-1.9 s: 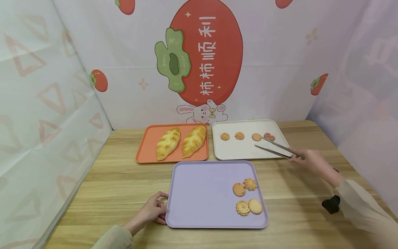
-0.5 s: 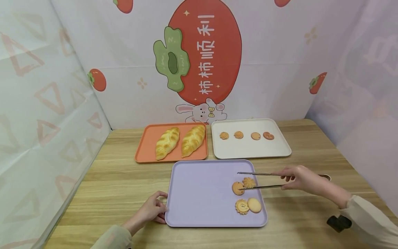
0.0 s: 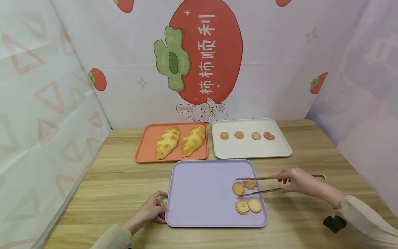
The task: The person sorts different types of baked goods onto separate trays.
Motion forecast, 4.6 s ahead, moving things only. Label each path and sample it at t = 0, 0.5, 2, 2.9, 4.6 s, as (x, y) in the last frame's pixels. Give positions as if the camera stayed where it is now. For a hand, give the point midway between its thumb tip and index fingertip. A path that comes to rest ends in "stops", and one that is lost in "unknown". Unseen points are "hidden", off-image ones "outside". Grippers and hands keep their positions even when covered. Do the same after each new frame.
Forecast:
metal tongs: (280, 183) (280, 184) (277, 175) (269, 157) (260, 150)
round chocolate chip cookie: (238, 188) (239, 189) (236, 177) (229, 157) (226, 149)
right hand: (275, 186) (273, 186) (272, 177) (263, 159) (255, 152)

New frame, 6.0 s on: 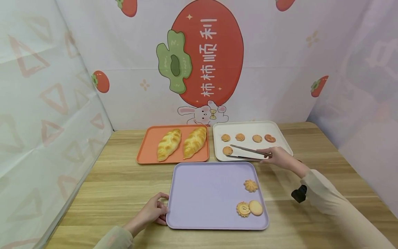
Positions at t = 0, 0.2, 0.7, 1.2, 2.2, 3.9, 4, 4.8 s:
metal tongs: (265, 156) (267, 157) (274, 164) (281, 171) (295, 181) (296, 184) (296, 184) (295, 179)
flower-shaped cookie: (251, 186) (251, 186) (251, 186) (251, 186) (251, 186) (251, 185) (250, 184) (248, 176)
right hand: (260, 157) (263, 158) (268, 166) (274, 172) (287, 184) (288, 187) (287, 187) (286, 180)

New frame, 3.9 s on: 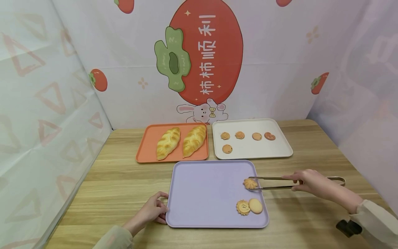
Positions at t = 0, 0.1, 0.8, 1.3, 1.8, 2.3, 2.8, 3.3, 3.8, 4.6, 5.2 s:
metal tongs: (296, 183) (296, 183) (295, 177) (293, 169) (288, 161) (285, 155) (282, 153) stops
flower-shaped cookie: (251, 183) (250, 183) (248, 175) (247, 165) (244, 155) (243, 150) stops
right hand: (288, 186) (287, 186) (286, 179) (285, 170) (281, 162) (278, 156) (276, 153) stops

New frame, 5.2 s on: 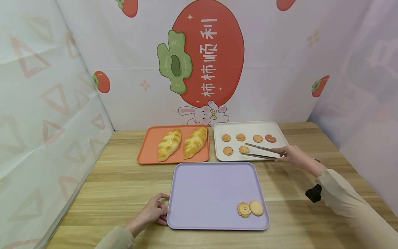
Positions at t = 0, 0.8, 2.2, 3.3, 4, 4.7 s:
metal tongs: (281, 156) (282, 159) (285, 180) (286, 194) stops
right hand: (275, 156) (275, 160) (278, 184) (280, 198) stops

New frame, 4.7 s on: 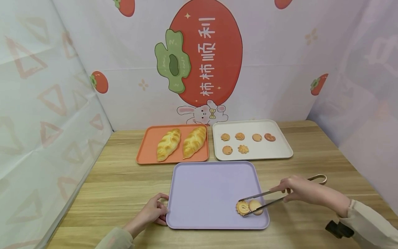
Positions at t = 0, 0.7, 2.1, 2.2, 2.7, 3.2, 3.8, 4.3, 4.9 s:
metal tongs: (284, 194) (283, 190) (288, 169) (289, 168) (294, 161) (296, 157) stops
scalloped swirl cookie: (243, 208) (240, 198) (243, 166) (244, 164) (250, 156) (255, 151) (258, 149) stops
right hand: (277, 199) (276, 194) (280, 170) (281, 169) (286, 162) (289, 158) (292, 155) stops

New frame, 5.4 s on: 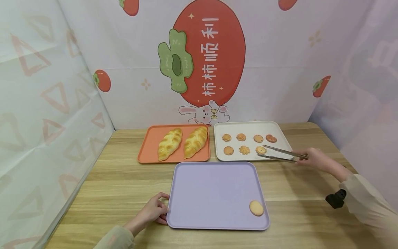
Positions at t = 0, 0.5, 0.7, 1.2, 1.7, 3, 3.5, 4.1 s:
metal tongs: (300, 159) (300, 162) (301, 164) (303, 173) (301, 180) (300, 194) (301, 196) (302, 197)
right hand: (295, 158) (295, 162) (295, 165) (294, 174) (292, 181) (292, 199) (295, 202) (296, 203)

